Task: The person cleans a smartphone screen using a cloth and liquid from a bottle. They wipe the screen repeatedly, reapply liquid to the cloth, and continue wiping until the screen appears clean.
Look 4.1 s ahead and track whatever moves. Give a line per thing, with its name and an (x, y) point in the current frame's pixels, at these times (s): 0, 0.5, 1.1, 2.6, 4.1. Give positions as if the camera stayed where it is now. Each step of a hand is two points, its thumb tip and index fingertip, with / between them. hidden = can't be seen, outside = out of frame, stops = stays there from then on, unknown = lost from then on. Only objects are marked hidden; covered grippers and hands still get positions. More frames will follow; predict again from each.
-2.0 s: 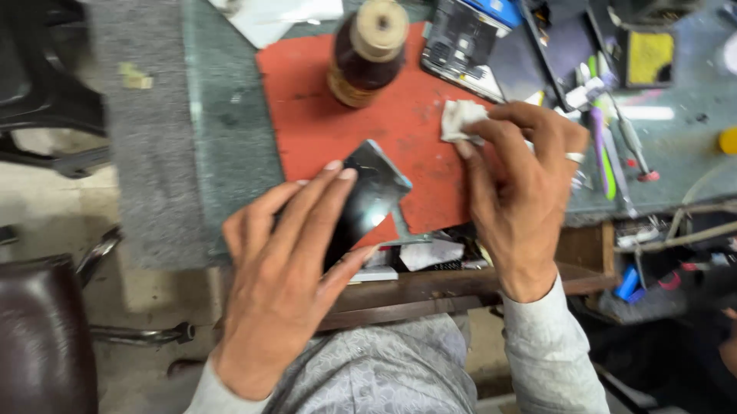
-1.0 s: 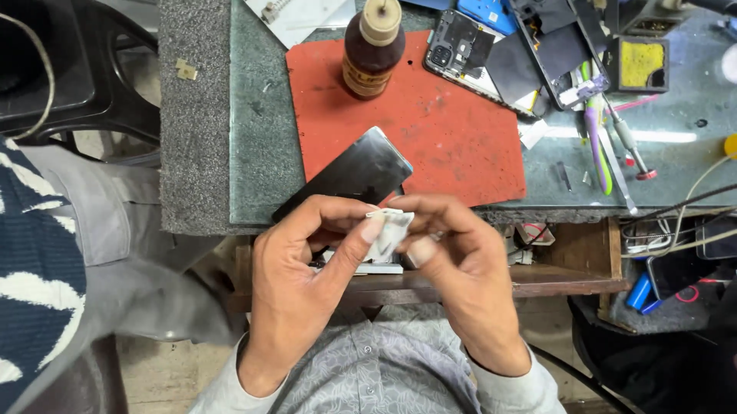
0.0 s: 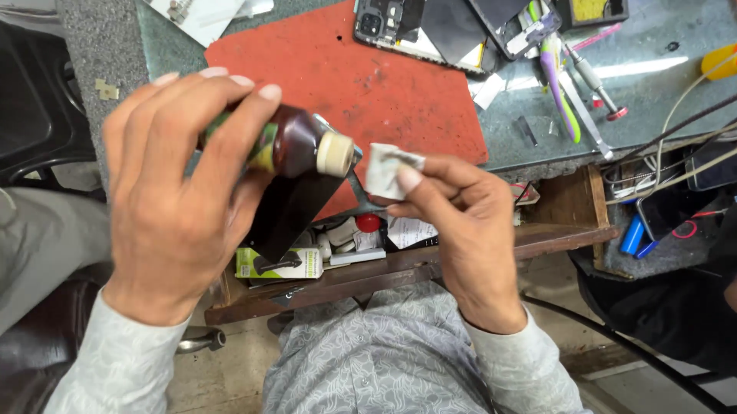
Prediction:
black smartphone screen: (294, 201) (294, 201) (294, 201) (294, 201) (277, 195)
small white cloth: (391, 171) (369, 184) (364, 187) (348, 137) (308, 146)
brown bottle with cream cap: (276, 140) (236, 131) (232, 123) (235, 41) (219, 25)
left hand: (253, 158)/(269, 96) (255, 155)/(272, 122) (261, 154)/(274, 128) (266, 59)/(227, 19) (293, 250)/(246, 193)
right hand: (411, 174)/(398, 159) (386, 187)/(369, 176) (383, 189)/(366, 176) (373, 158)/(364, 130) (310, 189)/(318, 141)

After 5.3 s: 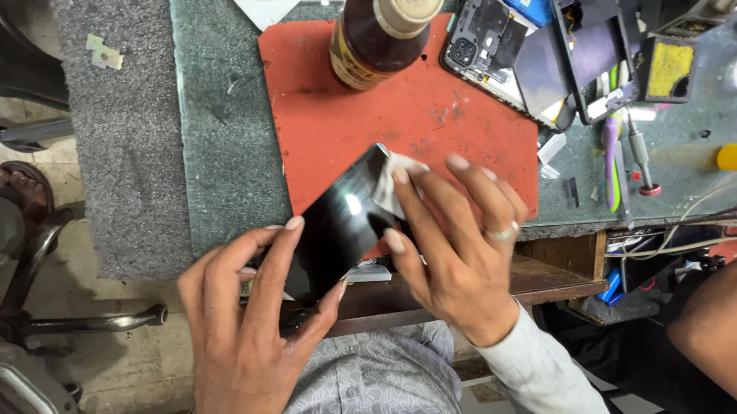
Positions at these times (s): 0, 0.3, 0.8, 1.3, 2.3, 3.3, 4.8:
black smartphone screen: (334, 227) (327, 235) (328, 233) (330, 234) (333, 234) (325, 246) (325, 249)
small white cloth: (397, 183) (341, 195) (352, 183) (358, 181) (360, 176) (340, 198) (330, 209)
left hand: (337, 289)/(297, 229) (337, 292)/(281, 232) (338, 294)/(277, 230) (337, 294)/(269, 230) (333, 293)/(266, 229) (333, 287)/(256, 222) (338, 286)/(251, 219)
right hand: (392, 232)/(405, 179) (341, 240)/(357, 181) (357, 228)/(364, 182) (363, 233)/(357, 187) (363, 232)/(357, 181) (357, 226)/(353, 162) (376, 239)/(369, 193)

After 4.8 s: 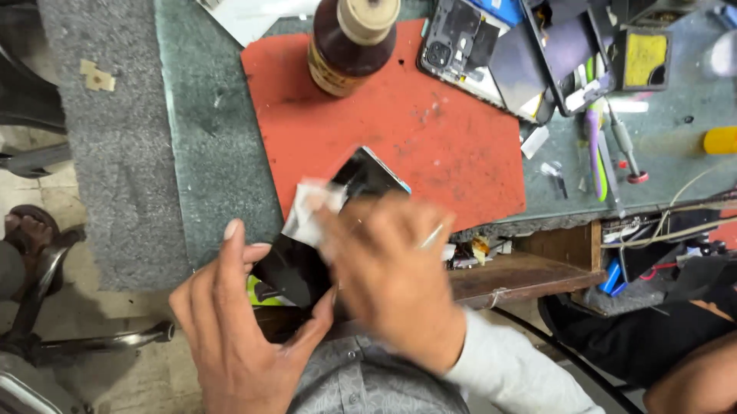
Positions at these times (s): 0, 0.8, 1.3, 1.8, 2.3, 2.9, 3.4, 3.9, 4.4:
black smartphone screen: (311, 250) (328, 232) (330, 228) (327, 230) (332, 227) (334, 222) stops
small white cloth: (312, 210) (357, 155) (360, 152) (359, 159) (381, 175) (411, 203) (399, 205) (402, 200) (407, 199)
left hand: (327, 285)/(234, 224) (329, 288)/(233, 230) (332, 285)/(235, 224) (331, 289)/(232, 225) (330, 288)/(230, 230) (331, 293)/(238, 235) (328, 292)/(246, 239) stops
right hand: (360, 237)/(348, 193) (364, 221)/(353, 173) (369, 224)/(362, 177) (382, 212)/(379, 173) (400, 216)/(395, 176) (422, 233)/(419, 201) (401, 242)/(403, 213) (398, 250)/(403, 223) (402, 239)/(406, 207)

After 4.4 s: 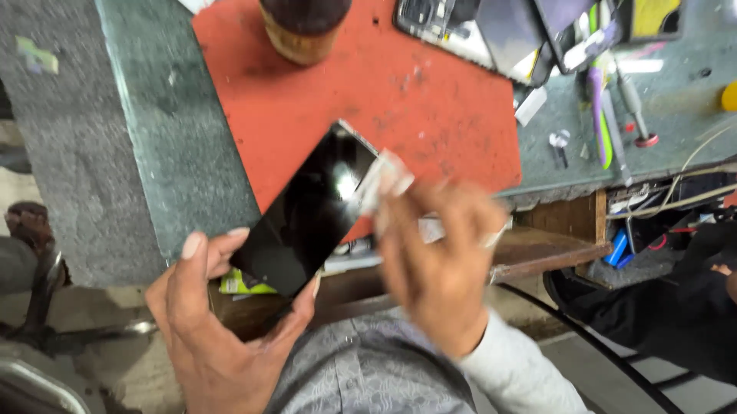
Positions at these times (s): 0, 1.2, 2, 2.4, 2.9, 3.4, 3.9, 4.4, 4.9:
black smartphone screen: (309, 208) (316, 218) (313, 219) (309, 219) (310, 219) (299, 242) (310, 223) (306, 234) (310, 230)
small white cloth: (382, 182) (379, 202) (348, 227) (385, 184) (323, 243) (326, 194) (256, 258) (322, 159) (329, 150)
left hand: (309, 287)/(196, 241) (313, 287)/(197, 248) (312, 287)/(193, 247) (311, 286)/(192, 256) (312, 290)/(199, 257) (306, 305)/(187, 283) (309, 306)/(179, 273) stops
right hand: (380, 224)/(380, 191) (386, 224)/(388, 190) (340, 253)/(357, 200) (360, 270)/(382, 219) (317, 336)/(322, 232) (312, 323)/(314, 193) (271, 359)/(267, 216) (305, 312)/(318, 165) (331, 294)/(344, 162)

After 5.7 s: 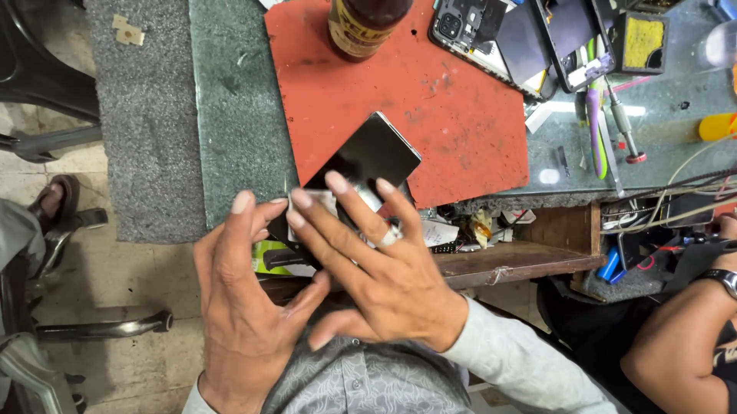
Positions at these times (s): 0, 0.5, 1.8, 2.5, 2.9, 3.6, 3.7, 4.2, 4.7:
black smartphone screen: (348, 182) (342, 192) (344, 193) (349, 191) (337, 202) (353, 201) stops
small white cloth: (312, 209) (378, 126) (390, 178) (350, 184) (346, 172) (402, 148) (419, 173) (407, 173) (389, 164)
right hand: (311, 315)/(308, 182) (351, 236)/(362, 137) (383, 290)/(373, 190) (363, 284)/(358, 189) (341, 261)/(345, 175) (388, 225)/(400, 147) (400, 247)/(410, 169) (384, 243)/(391, 158) (364, 259)/(364, 165)

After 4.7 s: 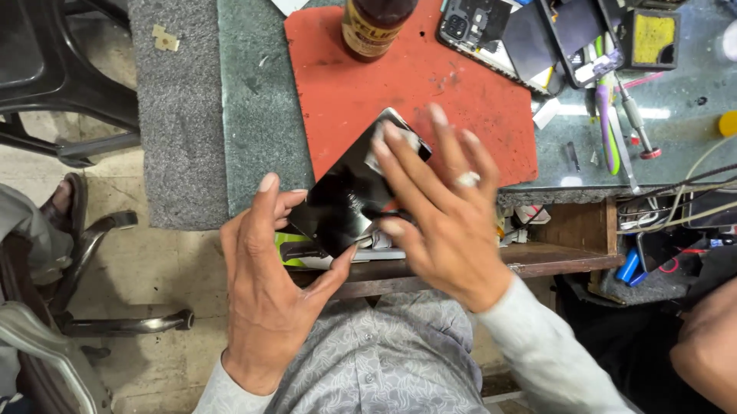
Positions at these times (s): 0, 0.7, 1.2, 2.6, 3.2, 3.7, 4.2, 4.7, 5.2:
black smartphone screen: (357, 184) (363, 167) (351, 181) (385, 192) (455, 224) (418, 178) (402, 151) (396, 148) (397, 146)
small white cloth: (390, 147) (335, 196) (350, 169) (404, 211) (467, 215) (563, 154) (440, 151) (407, 159) (419, 152)
left hand: (351, 257)/(266, 179) (348, 251)/(260, 173) (347, 252)/(262, 173) (388, 283)/(280, 186) (390, 293)/(398, 208) (403, 240)/(374, 148) (389, 210)/(350, 129) (365, 217)/(316, 148) (361, 216)/(309, 148)
right hand: (367, 236)/(368, 151) (337, 265)/(334, 174) (341, 250)/(339, 165) (408, 236)/(405, 219) (480, 214)/(478, 201) (569, 147)/(568, 139) (456, 168)/(449, 146) (398, 205)/(397, 149) (403, 206)/(404, 145)

